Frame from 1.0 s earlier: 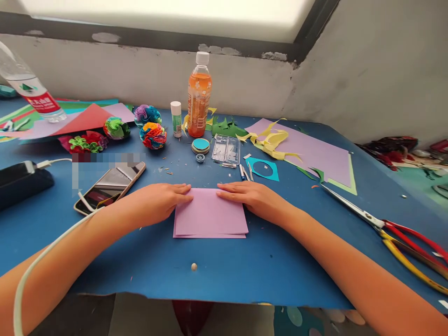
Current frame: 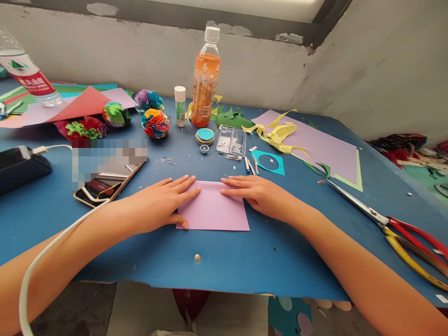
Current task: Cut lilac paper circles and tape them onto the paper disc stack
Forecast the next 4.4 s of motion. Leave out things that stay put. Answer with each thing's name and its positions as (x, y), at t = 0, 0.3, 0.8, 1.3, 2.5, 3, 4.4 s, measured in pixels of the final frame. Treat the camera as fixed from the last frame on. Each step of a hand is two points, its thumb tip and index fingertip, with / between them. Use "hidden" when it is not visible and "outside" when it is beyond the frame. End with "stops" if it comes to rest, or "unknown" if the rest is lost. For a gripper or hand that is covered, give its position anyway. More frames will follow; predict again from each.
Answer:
folded lilac paper sheet: (213, 206) (204, 210) (211, 204) (215, 209) stops
blue and silver drawing compass: (251, 165) (251, 165) (251, 165) (252, 164) (258, 189) (241, 198) (197, 189)
left hand: (187, 222)/(201, 190) (188, 222)/(199, 187) (190, 223)/(184, 175) (189, 196)/(186, 187) (192, 195)/(193, 178) (188, 199)/(189, 201) (188, 231)/(187, 179)
right hand: (247, 189)/(221, 191) (213, 196)/(201, 182) (230, 200)/(227, 181) (254, 188)/(246, 175) (308, 186)/(300, 184) (283, 193)/(277, 189) (205, 167)/(197, 175)

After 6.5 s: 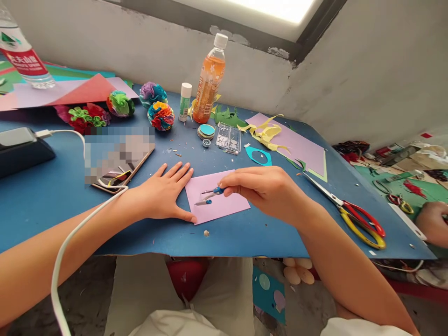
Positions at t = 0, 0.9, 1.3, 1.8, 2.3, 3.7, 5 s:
blue and silver drawing compass: (210, 195) (205, 175) (217, 187) (233, 176) (234, 173) (228, 183) (241, 187)
right hand: (230, 184)/(221, 192) (220, 160)/(224, 161) (233, 184)/(238, 186) (243, 162)/(257, 164) (245, 154)/(253, 159) (234, 167)/(243, 169) (252, 177)/(250, 177)

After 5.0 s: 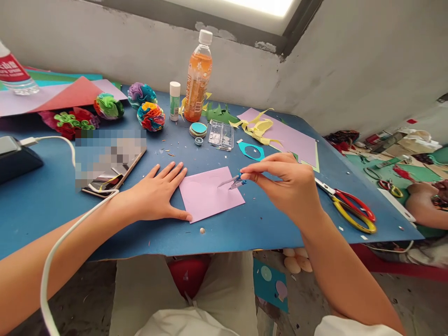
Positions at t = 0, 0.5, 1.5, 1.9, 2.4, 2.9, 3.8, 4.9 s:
blue and silver drawing compass: (233, 182) (225, 175) (228, 179) (228, 174) (216, 176) (199, 176) (189, 178) (183, 176)
right hand: (242, 171)/(241, 172) (220, 166)/(232, 168) (240, 168)/(230, 175) (242, 159)/(233, 164) (224, 164)/(226, 166) (211, 159)/(213, 161) (197, 171)/(203, 172) (196, 164)/(181, 173)

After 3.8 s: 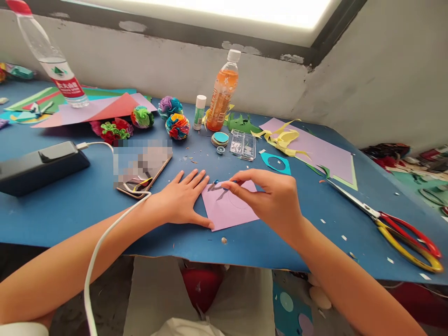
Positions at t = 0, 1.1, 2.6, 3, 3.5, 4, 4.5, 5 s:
folded lilac paper sheet: (230, 207) (230, 207) (239, 213) (225, 221) (231, 217) (232, 219) (228, 210) (244, 180)
blue and silver drawing compass: (218, 188) (214, 186) (294, 182) stops
large scissors with red and yellow handles: (375, 216) (375, 216) (375, 216) (375, 216) (375, 216) (375, 216) (384, 219) (342, 205)
right hand: (225, 181)/(230, 183) (226, 175)/(211, 182) (289, 180)/(291, 177) (228, 203)/(217, 193) (247, 200)/(237, 195) (329, 205)/(318, 197) (407, 237)/(410, 240) unknown

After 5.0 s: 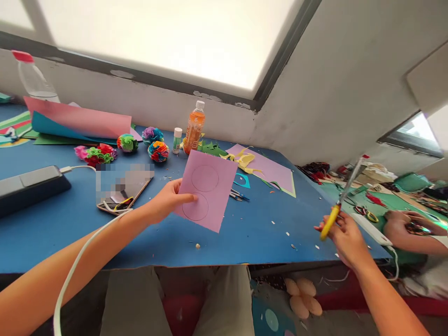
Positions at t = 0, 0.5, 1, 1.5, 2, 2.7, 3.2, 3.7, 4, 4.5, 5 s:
folded lilac paper sheet: (206, 190) (183, 165) (172, 155) (190, 176) (194, 193) (213, 194) (205, 164) (194, 155) (200, 161) (208, 171) hidden
large scissors with red and yellow handles: (279, 207) (232, 193) (216, 186) (220, 188) (224, 191) (252, 175) (246, 175) (235, 184) (230, 188) (235, 189) (237, 184)
left hand: (200, 196)/(201, 188) (182, 166)/(180, 166) (176, 162)/(174, 167) (187, 179)/(176, 189) (196, 192)/(190, 200) (201, 201)/(204, 198) (189, 177)/(187, 176) (181, 170)/(178, 168) (188, 174)/(185, 170) (196, 183)/(194, 180) unknown

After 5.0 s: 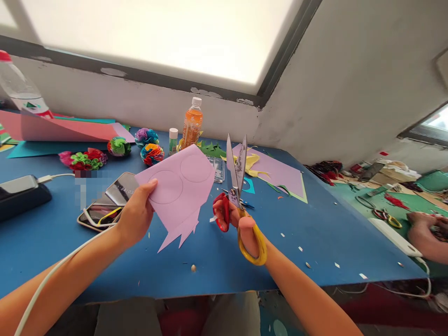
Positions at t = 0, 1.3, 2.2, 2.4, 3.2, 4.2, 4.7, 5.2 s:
folded lilac paper sheet: hidden (121, 172) (169, 192) (172, 182) (175, 185) (138, 170) (131, 178) (133, 188)
large scissors with red and yellow handles: (237, 197) (210, 213) (216, 225) (220, 210) (221, 210) (212, 216) (204, 220) (206, 226)
right hand: (254, 221)/(214, 207) (193, 248)/(200, 220) (202, 236)/(212, 230) (207, 222)/(211, 221) (210, 220)/(212, 217) (222, 244)/(199, 225) (203, 239)/(192, 228) (213, 274)/(198, 235)

